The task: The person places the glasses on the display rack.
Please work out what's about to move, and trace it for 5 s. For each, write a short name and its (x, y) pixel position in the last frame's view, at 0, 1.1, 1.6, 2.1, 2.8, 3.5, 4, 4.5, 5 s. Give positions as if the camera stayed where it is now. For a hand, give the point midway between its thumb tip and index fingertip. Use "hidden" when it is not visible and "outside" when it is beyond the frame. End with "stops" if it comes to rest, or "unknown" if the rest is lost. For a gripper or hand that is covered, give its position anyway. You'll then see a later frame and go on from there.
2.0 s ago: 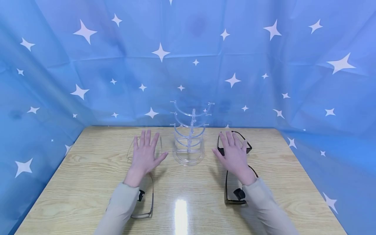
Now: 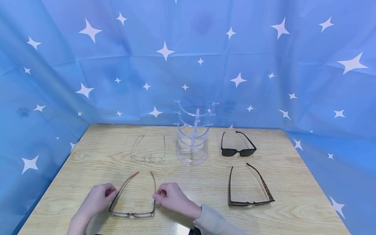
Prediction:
gray-framed glasses with brown temple tips: (132, 215) (136, 216) (151, 211) (166, 204) (182, 195) (188, 184) (189, 173) (190, 160) (191, 151)
left hand: (121, 193) (126, 197) (137, 194) (151, 190) (167, 180) (175, 169) (176, 158) (177, 149) (179, 142)
right hand: (159, 199) (162, 205) (175, 199) (188, 191) (204, 184) (210, 175) (212, 163) (211, 151) (212, 143)

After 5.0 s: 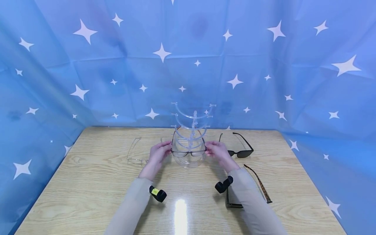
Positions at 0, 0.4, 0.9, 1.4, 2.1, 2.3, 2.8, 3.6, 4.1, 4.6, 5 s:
left hand: (176, 144) (177, 143) (178, 143) (178, 143) (177, 143) (175, 143) (167, 145) (149, 152) (141, 154) (129, 157) (125, 155)
right hand: (210, 145) (210, 143) (210, 143) (210, 143) (210, 144) (211, 144) (210, 150) (196, 156) (186, 157) (176, 158) (167, 158)

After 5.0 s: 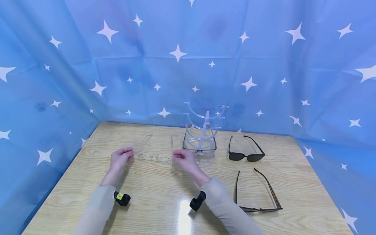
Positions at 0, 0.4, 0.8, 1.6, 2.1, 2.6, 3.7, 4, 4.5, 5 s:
thin clear wire-frame glasses: (154, 158) (154, 158) (154, 158) (153, 159) (152, 165) (152, 171) (175, 178) (180, 178) (192, 175) (199, 164)
left hand: (137, 151) (140, 147) (144, 146) (144, 148) (142, 154) (144, 158) (162, 162) (167, 162) (178, 158) (184, 149)
right hand: (177, 156) (176, 155) (175, 157) (173, 156) (173, 160) (178, 163) (199, 168) (204, 168) (216, 166) (222, 157)

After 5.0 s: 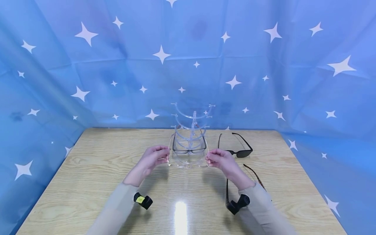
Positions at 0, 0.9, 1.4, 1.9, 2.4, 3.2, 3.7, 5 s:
thin clear wire-frame glasses: (189, 164) (190, 143) stops
left hand: (174, 151) (177, 134) (178, 131) (179, 132) (178, 133) (176, 149) (192, 161) (229, 185)
right hand: (212, 156) (212, 135) (211, 132) (212, 133) (212, 133) (222, 149) (232, 160) (266, 177)

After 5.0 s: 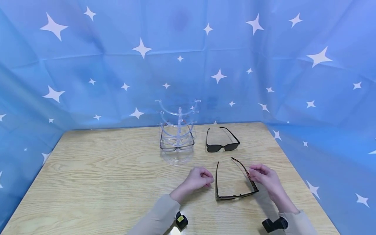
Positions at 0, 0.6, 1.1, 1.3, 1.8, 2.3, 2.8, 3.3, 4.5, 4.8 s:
tortoiseshell sunglasses with brown lenses: (237, 196) (237, 196) (238, 197) (239, 197) (236, 192) (228, 184) (219, 176) (210, 170) (186, 147) (183, 138)
left hand: (218, 180) (222, 183) (223, 185) (223, 186) (220, 179) (211, 172) (200, 165) (191, 160) (166, 137) (164, 130)
right hand: (253, 170) (256, 174) (255, 178) (255, 179) (252, 174) (245, 166) (235, 156) (227, 148) (204, 126) (201, 120)

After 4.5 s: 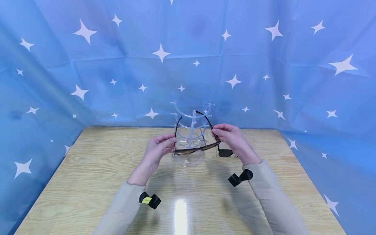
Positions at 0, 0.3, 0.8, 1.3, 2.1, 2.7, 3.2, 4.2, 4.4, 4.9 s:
tortoiseshell sunglasses with brown lenses: (199, 149) (196, 140) (193, 131) stops
left hand: (180, 138) (177, 131) (176, 122) (176, 121) (177, 122) (174, 128) (175, 133) (178, 123) stops
right hand: (218, 130) (215, 123) (213, 118) (213, 117) (214, 117) (220, 123) (222, 127) (216, 122) stops

